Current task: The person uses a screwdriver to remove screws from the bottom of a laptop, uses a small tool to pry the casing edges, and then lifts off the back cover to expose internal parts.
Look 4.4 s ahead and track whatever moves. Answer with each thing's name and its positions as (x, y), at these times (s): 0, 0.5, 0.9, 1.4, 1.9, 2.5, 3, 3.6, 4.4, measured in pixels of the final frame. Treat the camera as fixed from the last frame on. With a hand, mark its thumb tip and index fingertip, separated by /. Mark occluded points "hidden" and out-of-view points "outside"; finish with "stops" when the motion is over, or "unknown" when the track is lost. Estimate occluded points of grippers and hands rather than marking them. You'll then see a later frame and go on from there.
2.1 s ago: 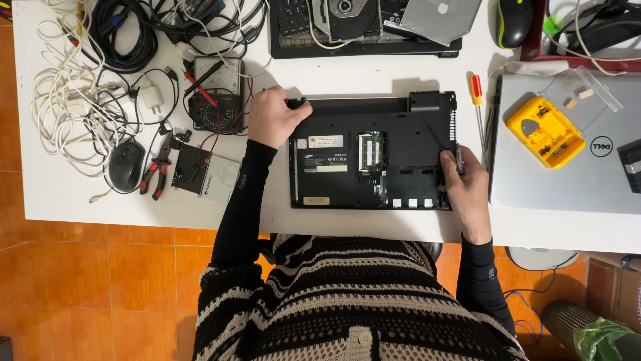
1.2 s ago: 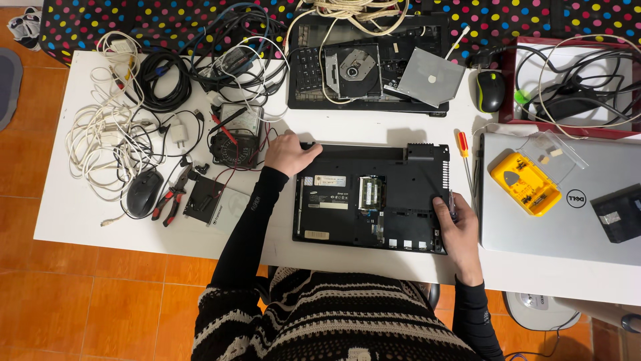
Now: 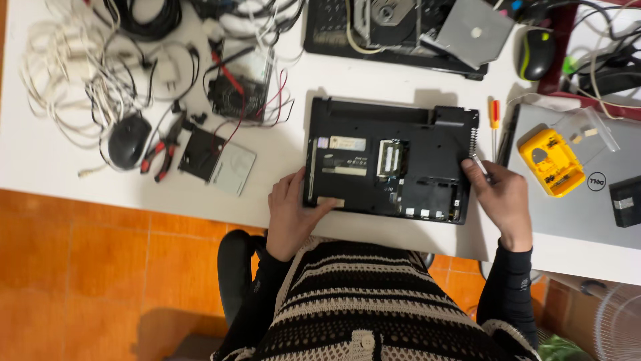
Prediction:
black Samsung laptop: (391, 160) (391, 156) (377, 156) (379, 157) (386, 164) (392, 166) (395, 165) stops
small silver precision screwdriver: (479, 164) (481, 160) (476, 137) (331, 118) (308, 120) (309, 101) (310, 95) (310, 84) (311, 85)
left hand: (334, 205)/(303, 170) (326, 209)/(307, 187) (327, 212)/(308, 200) (325, 208)/(307, 198) (323, 209)/(307, 201) (326, 209)/(311, 202) (326, 211)/(311, 204) (327, 213)/(313, 205) (330, 212)/(317, 203)
right hand: (465, 164)/(473, 166) (467, 164)/(481, 170) (457, 153)/(483, 139) (334, 131)/(335, 113) (311, 140)/(319, 92) (306, 116)/(327, 96) (310, 106)/(328, 97) (309, 102)/(325, 98) (312, 105)/(327, 90)

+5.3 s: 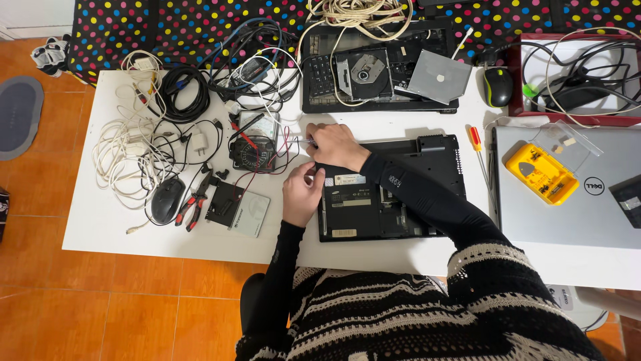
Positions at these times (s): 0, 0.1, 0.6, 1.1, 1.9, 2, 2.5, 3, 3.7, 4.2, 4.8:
small silver precision screwdriver: (309, 142) (310, 143) (310, 143) (325, 134) (334, 139) (334, 138) (377, 128) (377, 159) (375, 151) (376, 158) (335, 175)
left hand: (323, 171)/(314, 164) (323, 168)/(313, 162) (338, 167)/(312, 159) (336, 156)/(315, 152) (334, 155)/(322, 154) (332, 155)/(322, 152) (336, 154)/(327, 150) (336, 155)/(327, 152) (335, 162)/(341, 159) (333, 174)/(329, 161) (348, 187)/(344, 170)
right hand: (311, 150)/(314, 139) (312, 151)/(314, 140) (311, 149)/(312, 139) (329, 145)/(330, 139) (332, 153)/(335, 146) (333, 153)/(335, 146) (376, 136)/(379, 132) (377, 173)/(388, 160) (370, 167)/(394, 161) (374, 171)/(387, 160) (352, 194)/(342, 153)

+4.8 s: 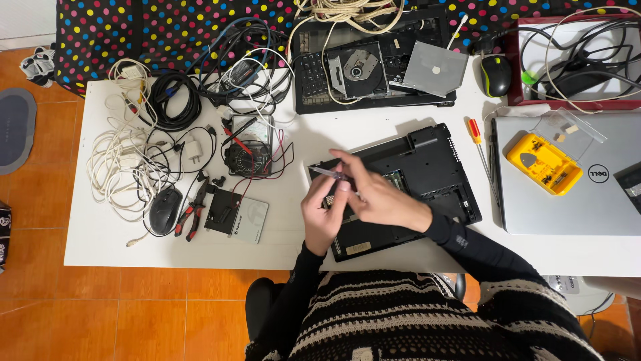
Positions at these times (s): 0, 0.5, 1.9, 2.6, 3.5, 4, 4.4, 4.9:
small silver precision screwdriver: (330, 173) (279, 188) (285, 190) (305, 185) (310, 180) (316, 162) (319, 159) (297, 168)
left hand: (344, 185)/(339, 168) (284, 191)/(286, 182) (289, 193)/(286, 188) (312, 183)/(309, 174) (322, 177)/(309, 170) (336, 170)/(316, 171) (335, 168)/(318, 171) (298, 179)/(295, 164)
right hand: (349, 192)/(336, 151) (336, 198)/(328, 160) (312, 183)/(325, 169) (347, 187)/(360, 167) (342, 187)/(366, 174) (343, 186)/(367, 173) (343, 184)/(368, 172) (345, 181)/(360, 172)

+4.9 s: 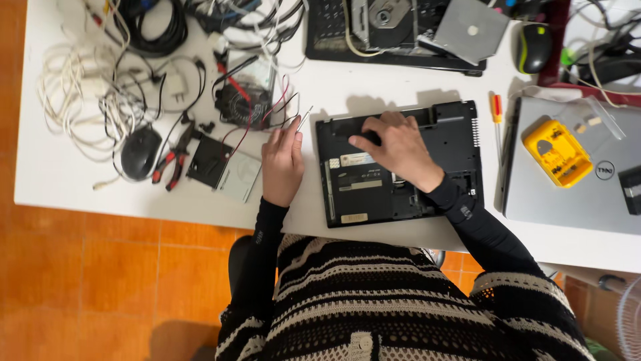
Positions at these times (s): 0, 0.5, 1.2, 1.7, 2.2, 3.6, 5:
small silver precision screwdriver: (299, 122) (298, 151) (297, 156) (300, 155) (303, 155) (295, 152) (294, 151)
left hand: (299, 136)/(297, 118) (295, 160)/(292, 149) (292, 168)/(299, 153) (296, 162)/(303, 151) (300, 160)/(300, 153) (291, 161)/(298, 147) (284, 165)/(299, 145)
right hand: (352, 145)/(368, 137) (364, 153)/(376, 144) (371, 153)/(381, 144) (372, 155)/(382, 145) (375, 151)/(384, 142) (312, 147)/(320, 137) (310, 140)/(318, 132)

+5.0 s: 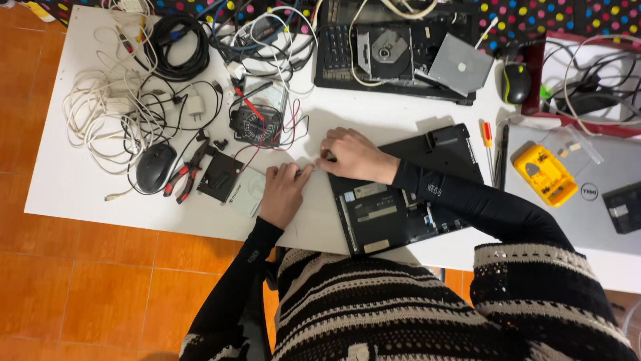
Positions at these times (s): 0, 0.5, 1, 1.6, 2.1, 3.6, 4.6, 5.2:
small silver precision screwdriver: (304, 170) (305, 171) (305, 170) (304, 174) (304, 178) (307, 177) (308, 182) (313, 183)
left hand: (294, 183)/(310, 165) (296, 184)/(312, 166) (295, 183)/(311, 165) (294, 188)/(307, 169) (295, 191)/(307, 169) (303, 185)/(313, 173) (303, 190)/(316, 177) (308, 194)/(315, 180)
right hand: (321, 161)/(328, 154) (324, 168)/(330, 157) (323, 163)/(324, 160) (327, 159)/(325, 158) (326, 160)/(326, 155) (325, 152)/(331, 154) stops

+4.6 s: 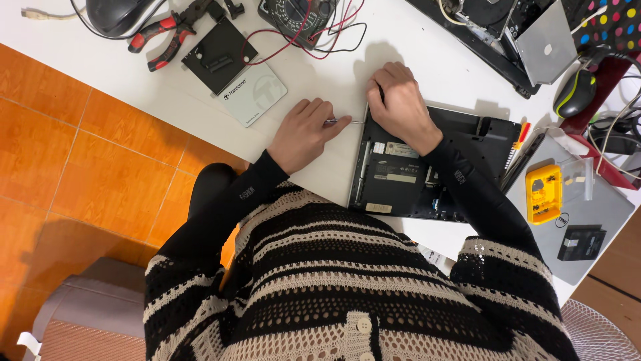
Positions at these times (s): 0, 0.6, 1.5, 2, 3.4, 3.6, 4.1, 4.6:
black Samsung laptop: (435, 163) (433, 164) (434, 169) (438, 167) (440, 161) (442, 159) (446, 151) (444, 142)
small silver precision screwdriver: (337, 121) (339, 124) (338, 121) (333, 121) (338, 121) (338, 115) (348, 86) (320, 68)
left hand: (326, 129)/(349, 118) (329, 133)/(344, 121) (318, 131)/(344, 118) (319, 131)/(347, 117) (324, 130)/(354, 117) (325, 120)/(356, 110) (331, 101)/(362, 89) (302, 75)/(330, 62)
right hand: (372, 85)/(377, 90) (369, 86)/(374, 91) (358, 99)/(367, 94) (351, 108)/(366, 109) (413, 84)/(409, 88) (397, 125)/(406, 117) (390, 98)/(406, 94) (388, 80)/(401, 82)

